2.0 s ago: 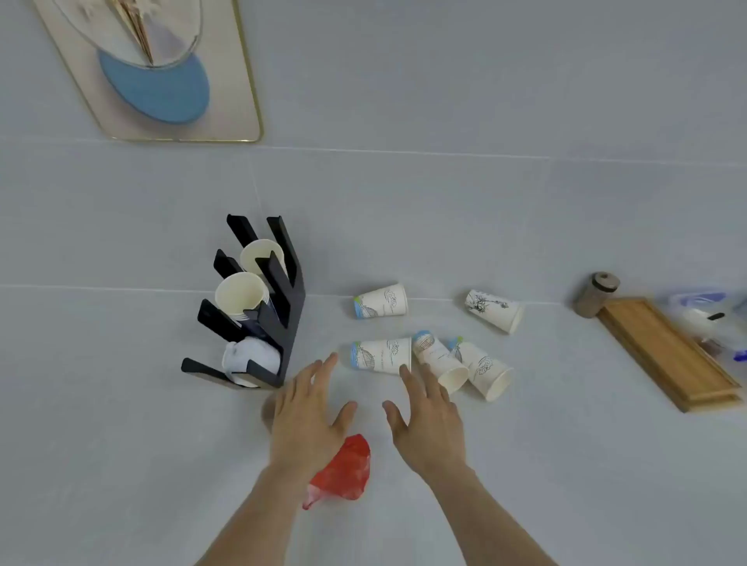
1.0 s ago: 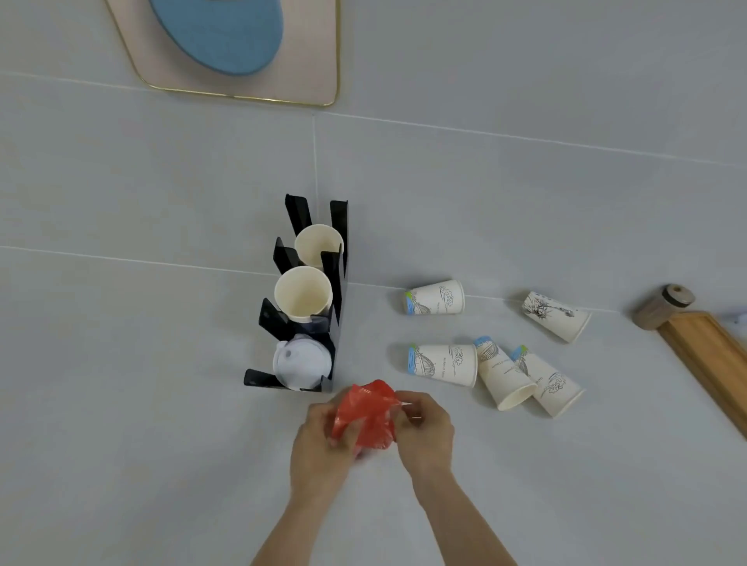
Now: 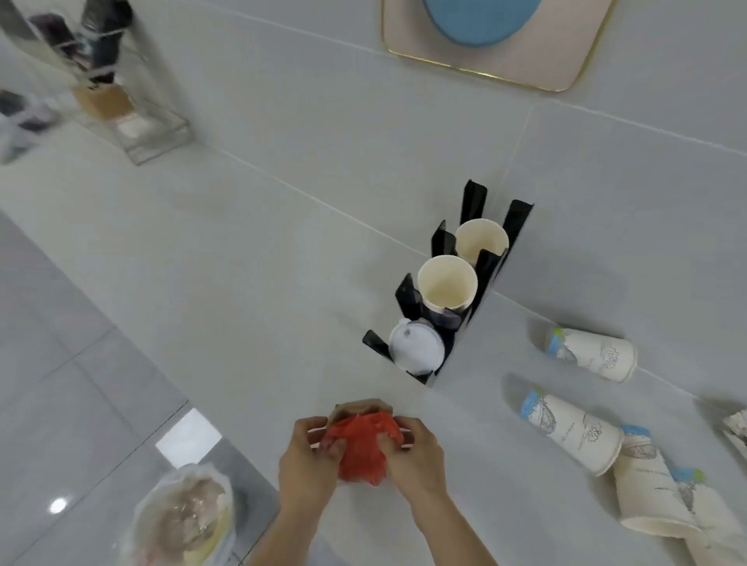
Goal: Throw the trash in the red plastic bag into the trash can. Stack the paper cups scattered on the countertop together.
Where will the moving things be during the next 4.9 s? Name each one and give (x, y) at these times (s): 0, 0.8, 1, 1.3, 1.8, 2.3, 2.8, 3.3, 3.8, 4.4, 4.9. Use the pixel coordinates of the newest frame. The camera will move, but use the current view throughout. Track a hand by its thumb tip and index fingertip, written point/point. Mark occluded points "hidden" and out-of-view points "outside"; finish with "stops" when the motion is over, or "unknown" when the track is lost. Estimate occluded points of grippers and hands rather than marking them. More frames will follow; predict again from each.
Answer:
red plastic bag: (363, 445) (163, 545) (144, 539) (150, 524) (150, 524) hidden hidden hidden hidden hidden hidden
brown pulp cup tray: (361, 410) outside outside hidden hidden hidden hidden hidden hidden hidden hidden
white printed paper cup: (573, 431) (573, 431) (573, 431) (573, 431) (573, 431) (573, 431) (573, 431) (573, 431) (581, 441) (579, 450) (583, 440)
white printed paper cup: (649, 485) (649, 485) (649, 485) (649, 485) (649, 485) (649, 485) (649, 485) (668, 486) (725, 456) (606, 451) hidden
white printed paper cup: (712, 517) (712, 517) (712, 517) (712, 517) (712, 517) (712, 517) (712, 517) (712, 517) (712, 517) (712, 517) outside
left hand: (338, 443)/(329, 424) outside outside outside (56, 357)/(14, 312) (318, 305)/(300, 235) (623, 411)/(637, 338) (608, 479)/(627, 407) (608, 484)/(596, 413) (628, 504)/(610, 402) (625, 480)/(613, 399)
right hand: (379, 437)/(385, 423) (79, 550)/(95, 531) (41, 538)/(108, 492) (27, 515)/(92, 459) (89, 376)/(134, 314) (367, 335)/(417, 289) (668, 467)/(714, 450) (662, 510)/(664, 532) outside (627, 494)/(626, 464) outside

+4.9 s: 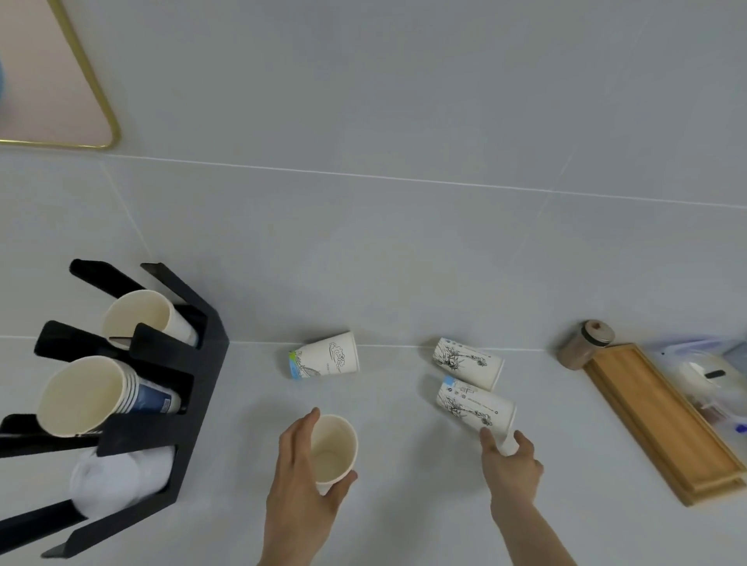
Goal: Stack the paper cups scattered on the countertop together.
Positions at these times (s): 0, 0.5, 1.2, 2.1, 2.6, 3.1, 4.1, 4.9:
white printed paper cup: (331, 453) (329, 451) (338, 445) (343, 445) (340, 441) (343, 437) (334, 458) (336, 456)
white printed paper cup: (477, 408) (381, 386) (337, 438) hidden hidden hidden hidden hidden
white printed paper cup: (469, 363) (469, 363) (469, 363) (383, 382) (338, 431) (340, 427) hidden hidden
white printed paper cup: (326, 356) (326, 356) (326, 356) (326, 356) (326, 356) (326, 356) (344, 426) (343, 420)
left hand: (358, 476)/(319, 410) (359, 481)/(314, 410) (363, 474)/(325, 404) (365, 470)/(328, 399) (364, 468)/(324, 397) (360, 465)/(324, 395) (362, 472)/(299, 393) (310, 433)/(298, 420)
right hand: (485, 431)/(511, 437) (429, 405)/(414, 399) (405, 423)/(406, 396) (432, 383)/(420, 386) (348, 486)/(337, 445) (357, 359)/(369, 351) (346, 450)/(351, 403) (359, 420)/(354, 410)

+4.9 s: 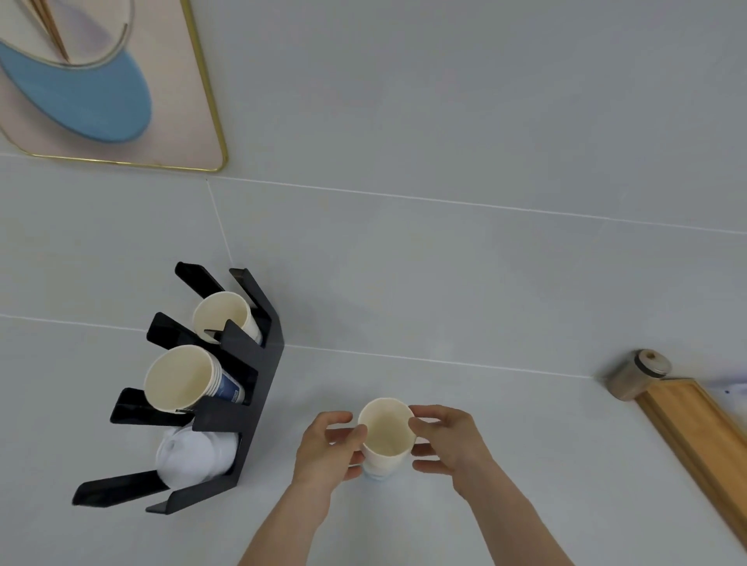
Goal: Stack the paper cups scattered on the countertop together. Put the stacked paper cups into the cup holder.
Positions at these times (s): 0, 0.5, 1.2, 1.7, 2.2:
white printed paper cup: (383, 460) (343, 393) (161, 250) (196, 316) (212, 316)
white printed paper cup: (386, 428) (360, 348) (228, 200) (248, 297) (255, 322)
left hand: (365, 432)/(354, 419) (309, 353)/(308, 335) (108, 176)/(119, 176) (170, 281)/(174, 273) (188, 300)/(180, 298)
right hand: (411, 425)/(406, 415) (385, 340)/(375, 334) (194, 172)/(202, 168) (229, 278)/(230, 278) (234, 314)/(244, 313)

